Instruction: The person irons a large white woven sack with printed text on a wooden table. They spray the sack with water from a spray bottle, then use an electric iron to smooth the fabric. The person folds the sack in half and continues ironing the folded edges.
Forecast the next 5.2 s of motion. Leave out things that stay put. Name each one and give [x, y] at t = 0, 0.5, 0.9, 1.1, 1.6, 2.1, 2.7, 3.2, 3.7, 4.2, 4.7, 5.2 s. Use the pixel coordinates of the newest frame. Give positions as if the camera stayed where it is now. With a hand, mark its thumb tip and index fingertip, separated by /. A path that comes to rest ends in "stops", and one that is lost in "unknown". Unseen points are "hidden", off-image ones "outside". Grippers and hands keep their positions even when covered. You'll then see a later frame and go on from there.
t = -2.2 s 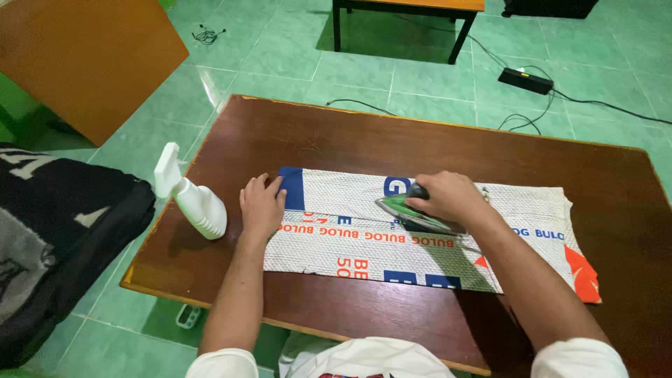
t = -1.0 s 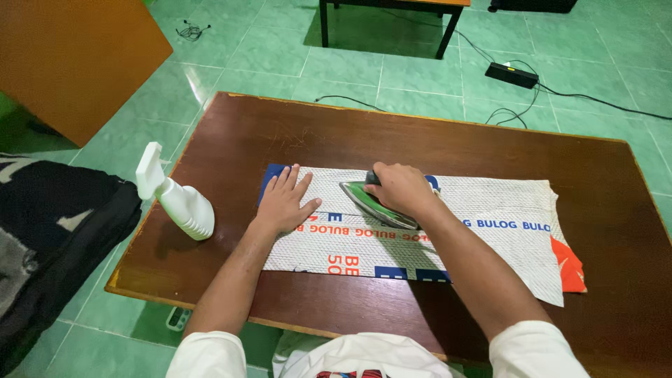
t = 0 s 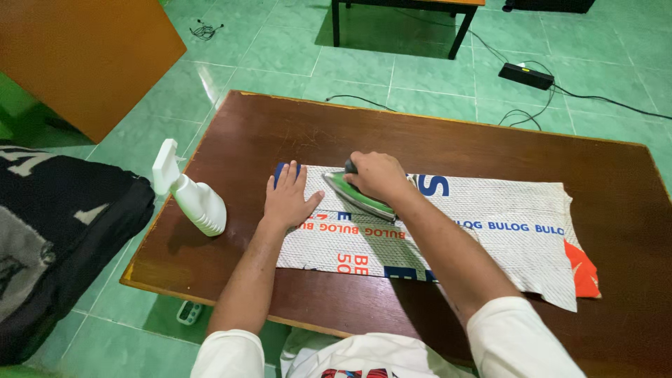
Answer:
green and grey electric iron: [362, 193] [348, 191] [331, 197] [323, 189] [339, 193] [403, 196] [411, 195] [430, 195] [501, 207] [503, 213] [515, 213] [526, 223]
left hand: [321, 194]/[301, 166] [294, 168]/[289, 152] [269, 161]/[274, 147] [267, 162]/[270, 147] [297, 172]/[289, 155] [324, 185]/[307, 159] [352, 189]/[340, 164] [352, 190]/[339, 163] [386, 201]/[377, 171] [418, 223]/[413, 191] stops
right hand: [344, 178]/[356, 168] [327, 176]/[338, 167] [314, 190]/[324, 178] [303, 174]/[318, 162] [318, 179]/[329, 168] [393, 170]/[404, 164] [411, 170]/[416, 165] [427, 167]/[440, 164] [493, 174]/[506, 174] [501, 183]/[516, 185] [515, 185]/[530, 187] [528, 193]/[544, 191]

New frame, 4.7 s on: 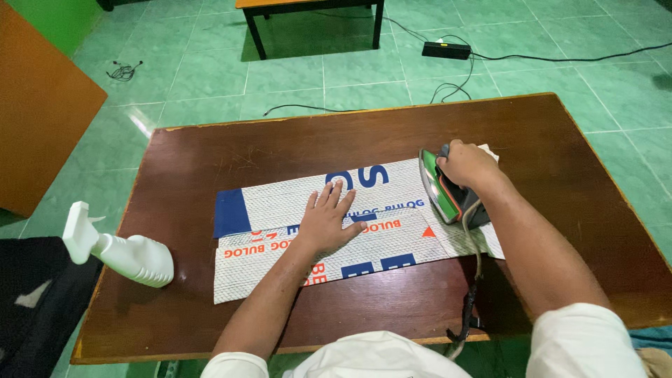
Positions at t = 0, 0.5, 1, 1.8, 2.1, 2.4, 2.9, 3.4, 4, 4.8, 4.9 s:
green and grey electric iron: [449, 187] [460, 194] [482, 187] [484, 186] [491, 183] [483, 186] [367, 204] [316, 212] [295, 207] [252, 229] [253, 226]
left hand: [365, 226]/[352, 191] [363, 225]/[350, 189] [360, 220]/[349, 190] [301, 203]/[286, 180] [271, 207]/[249, 185] [249, 209]/[231, 190] [237, 208]/[223, 193] [209, 208]/[203, 197] [224, 213]/[215, 196] [221, 237]/[209, 219] [222, 239]/[209, 221]
right hand: [441, 161]/[456, 159] [454, 166]/[468, 160] [479, 157]/[494, 157] [485, 157]/[498, 161] [494, 155]/[507, 158] [479, 157]/[495, 156] [350, 178]/[363, 170] [296, 193]/[306, 182] [274, 188]/[284, 176] [229, 215]/[239, 199] [225, 209]/[237, 196]

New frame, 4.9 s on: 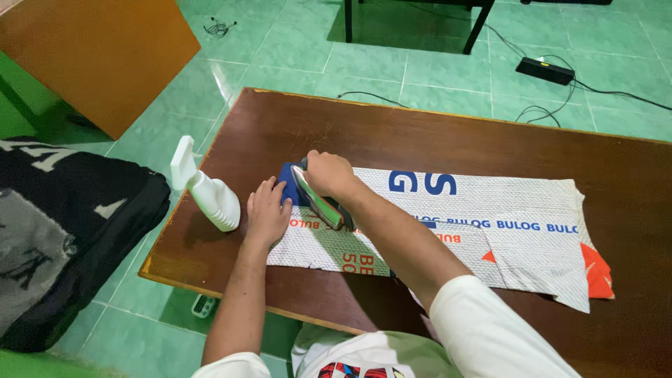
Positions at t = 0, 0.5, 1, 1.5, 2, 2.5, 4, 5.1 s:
green and grey electric iron: [323, 197] [313, 197] [310, 203] [306, 205] [305, 211] [311, 198] [411, 202] [430, 198]
left hand: [290, 202]/[282, 182] [286, 204]/[259, 168] [282, 207]/[255, 167] [279, 212]/[262, 172] [282, 219]/[269, 192] [280, 222]/[279, 201] [332, 191]/[324, 168] [330, 190]/[323, 168]
right hand: [304, 174]/[316, 165] [297, 175]/[306, 164] [293, 185]/[300, 172] [289, 190]/[298, 177] [288, 194]/[295, 181] [304, 171]/[308, 165] [402, 173]/[415, 168] [427, 166]/[442, 163]

